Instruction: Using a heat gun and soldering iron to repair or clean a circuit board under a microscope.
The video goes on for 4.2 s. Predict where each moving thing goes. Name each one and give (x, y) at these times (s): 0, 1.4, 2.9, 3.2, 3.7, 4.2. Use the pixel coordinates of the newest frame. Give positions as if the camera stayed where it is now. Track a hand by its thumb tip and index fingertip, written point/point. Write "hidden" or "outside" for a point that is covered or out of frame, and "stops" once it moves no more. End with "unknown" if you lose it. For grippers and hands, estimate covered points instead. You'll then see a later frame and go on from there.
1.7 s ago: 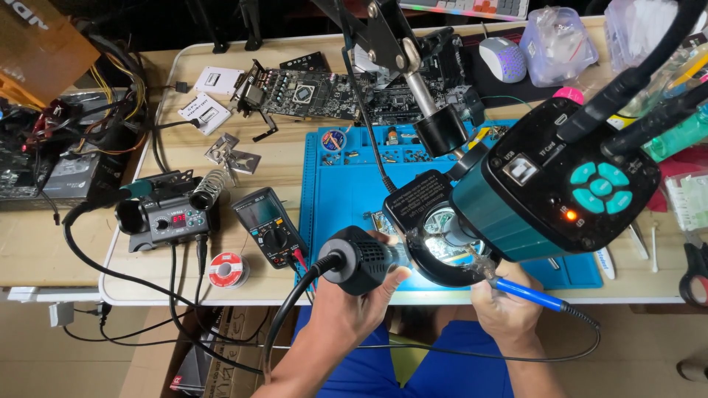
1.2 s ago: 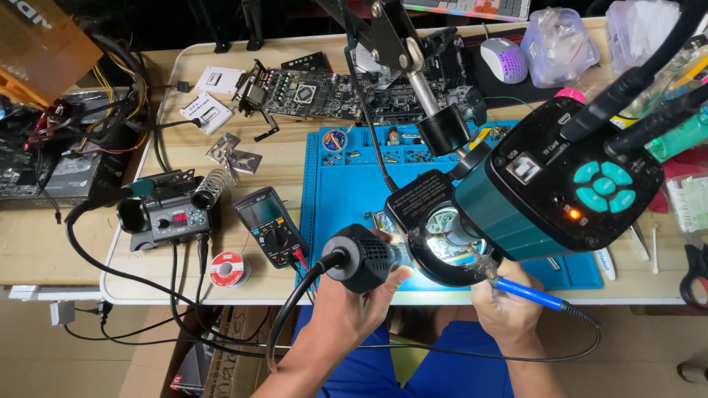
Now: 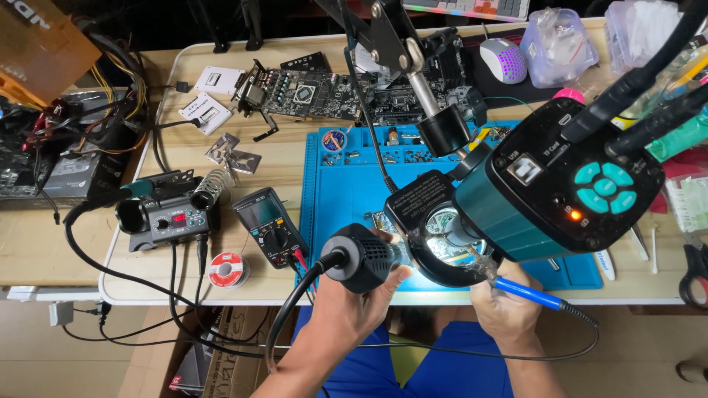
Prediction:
left hand: (405, 269)/(390, 257) (404, 270)/(388, 245) (405, 271)/(391, 241) stops

